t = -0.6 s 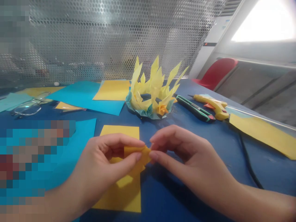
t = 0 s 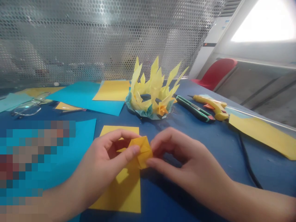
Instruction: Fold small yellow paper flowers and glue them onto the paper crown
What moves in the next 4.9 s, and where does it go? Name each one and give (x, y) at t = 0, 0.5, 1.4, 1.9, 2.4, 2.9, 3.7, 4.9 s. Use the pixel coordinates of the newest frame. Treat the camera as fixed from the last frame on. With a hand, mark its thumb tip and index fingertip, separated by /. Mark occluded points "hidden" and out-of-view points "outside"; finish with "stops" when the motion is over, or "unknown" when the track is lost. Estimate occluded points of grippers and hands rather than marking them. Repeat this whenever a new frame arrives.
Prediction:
left hand: (143, 143)/(139, 139) (144, 144)/(137, 144) (145, 148)/(139, 138) (149, 151)/(144, 141) (146, 145)/(142, 133) (144, 143)/(142, 134) (151, 157)/(149, 138) (147, 150)/(157, 163)
right hand: (147, 159)/(153, 154) (152, 159)/(146, 165) (149, 159)/(144, 163) (143, 158)/(151, 157) (149, 154)/(150, 143) (150, 158)/(148, 158) (150, 155)/(156, 147) (156, 152)/(153, 158)

